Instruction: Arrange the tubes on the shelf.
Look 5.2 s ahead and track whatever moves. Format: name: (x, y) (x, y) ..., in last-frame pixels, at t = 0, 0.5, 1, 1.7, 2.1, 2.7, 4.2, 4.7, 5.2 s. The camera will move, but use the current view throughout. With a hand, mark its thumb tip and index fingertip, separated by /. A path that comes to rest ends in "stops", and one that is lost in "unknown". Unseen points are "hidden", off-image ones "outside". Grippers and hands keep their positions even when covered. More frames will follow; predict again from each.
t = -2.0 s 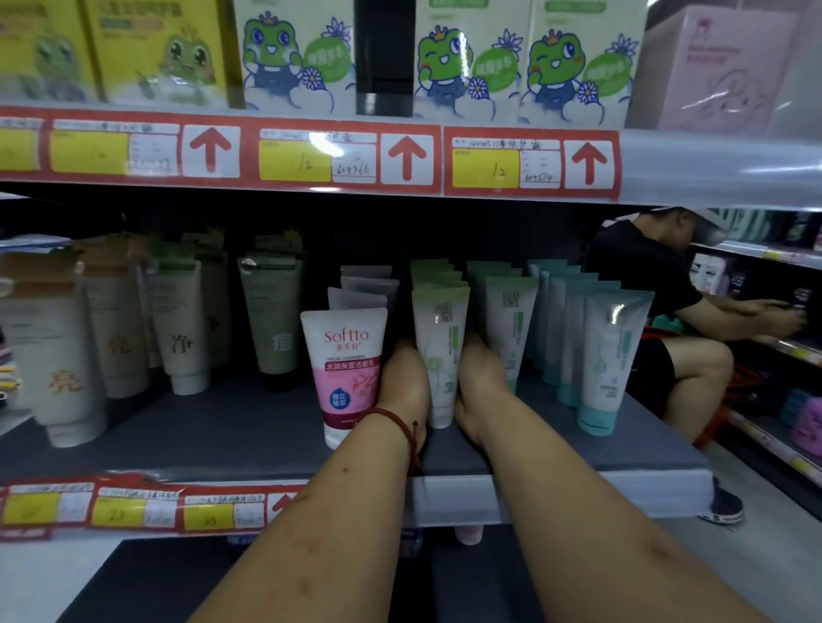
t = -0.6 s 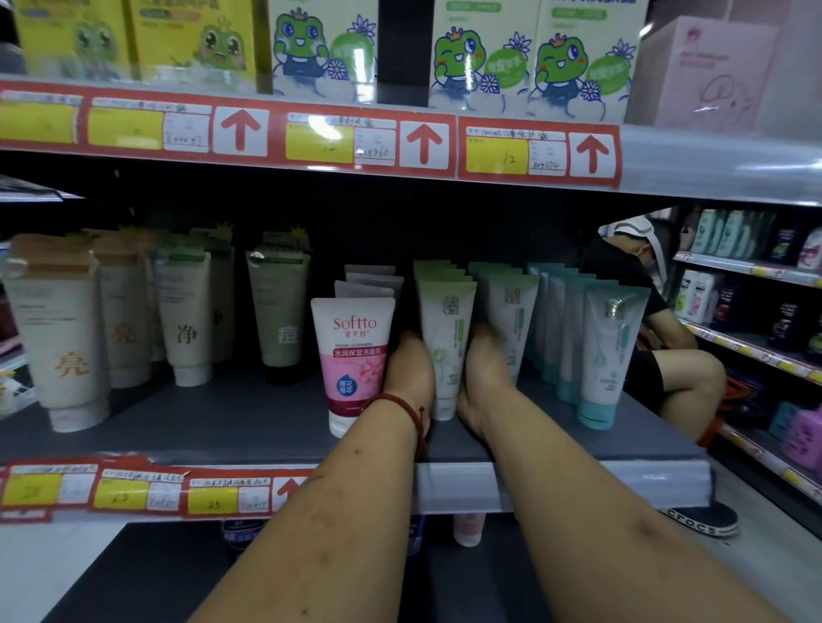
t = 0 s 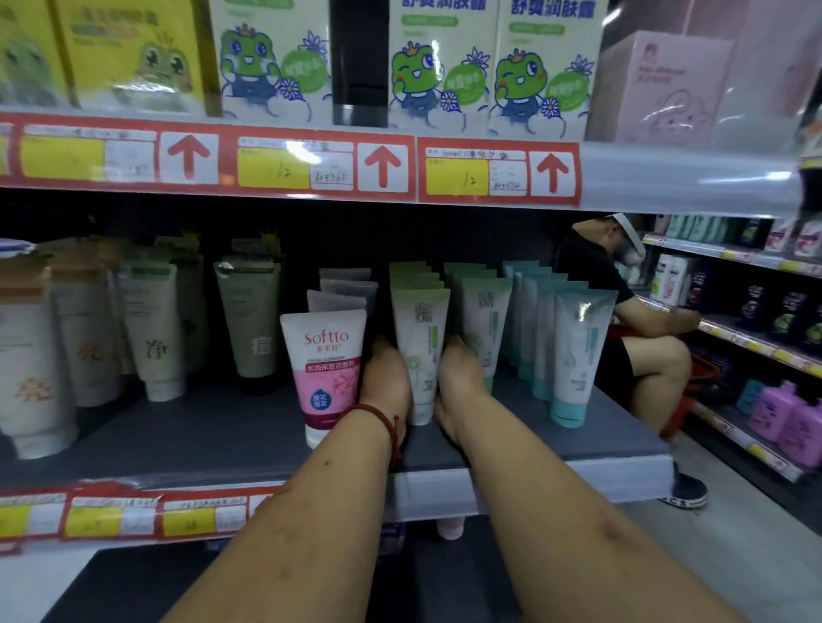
pink and white Softto tube: (325, 375) (325, 375) (325, 375) (328, 370) (338, 363) (338, 358) (343, 354) (337, 351) (331, 351)
left hand: (383, 331)/(409, 338) (384, 328)/(410, 332) (373, 401)/(376, 407) (285, 331)/(334, 346) (301, 324)/(339, 338) (309, 311)/(350, 317) (313, 334)/(342, 336) (295, 326)/(331, 341) (190, 358)/(231, 394)
right hand: (441, 343)/(420, 347) (441, 339)/(415, 344) (432, 385)/(404, 382) (362, 352)/(333, 372) (361, 341)/(328, 359) (371, 323)/(331, 335) (369, 335)/(338, 340) (366, 340)/(331, 354) (324, 395)/(306, 403)

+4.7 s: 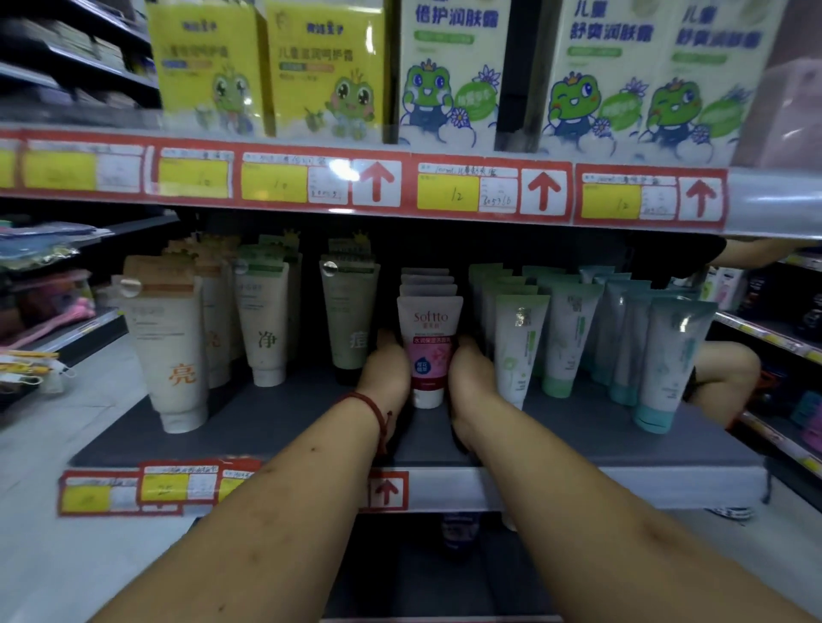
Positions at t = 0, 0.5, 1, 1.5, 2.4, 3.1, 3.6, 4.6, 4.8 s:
cream tube with orange top: (169, 353) (169, 353) (169, 353) (169, 353) (169, 353) (169, 353) (169, 353) (210, 334) (213, 333)
left hand: (390, 324)/(417, 339) (322, 354)/(341, 385) (269, 371)/(277, 353) (349, 360)/(347, 347) (266, 389)/(255, 378) (271, 385)/(272, 357) (61, 338)/(96, 338) (176, 325)/(204, 329) (175, 325)/(207, 329)
right hand: (458, 341)/(426, 352) (437, 392)/(420, 399) (337, 374)/(331, 361) (337, 376)/(346, 360) (326, 381)/(323, 371) (293, 386)/(294, 350) (214, 343)/(193, 361) (224, 321)/(191, 343) (225, 315)/(187, 334)

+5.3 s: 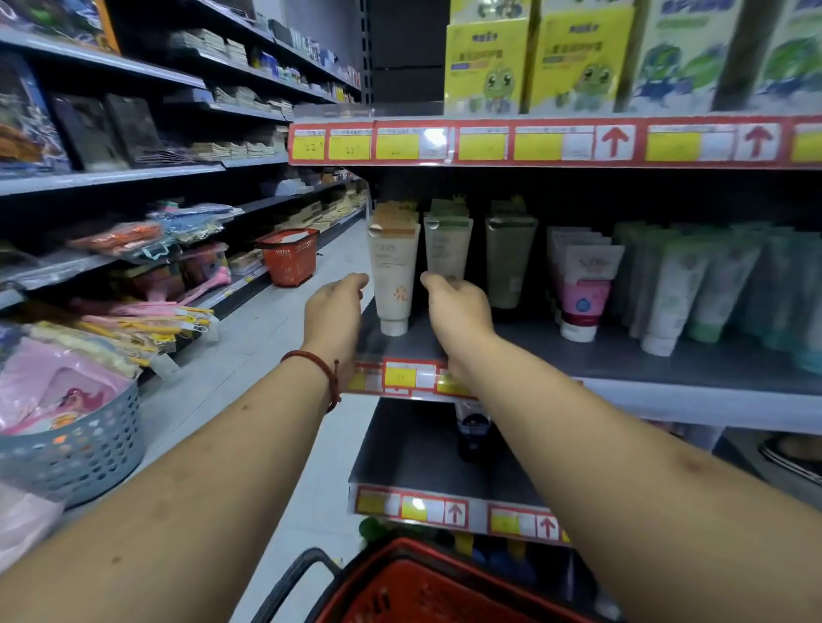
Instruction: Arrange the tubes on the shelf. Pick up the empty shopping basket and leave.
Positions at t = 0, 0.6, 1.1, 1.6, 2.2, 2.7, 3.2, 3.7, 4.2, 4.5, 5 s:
red shopping basket: (443, 593) (443, 593) (443, 593) outside outside hidden hidden hidden hidden hidden hidden
left hand: (364, 276)/(365, 283) outside outside outside outside unknown
right hand: (427, 274)/(429, 283) outside outside outside outside outside unknown

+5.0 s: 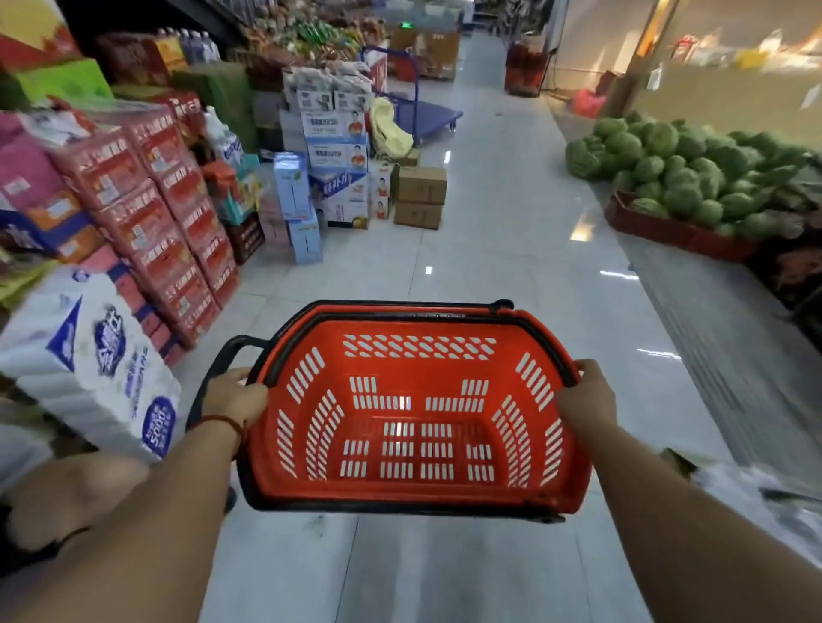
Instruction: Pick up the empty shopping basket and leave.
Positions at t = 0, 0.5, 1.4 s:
red shopping basket: (414, 411) (373, 276) (375, 318)
left hand: (266, 396)/(272, 379) (298, 262)/(296, 255) (334, 318)/(325, 317)
right hand: (555, 386)/(566, 370) (444, 259)/(454, 255) (421, 309)/(430, 307)

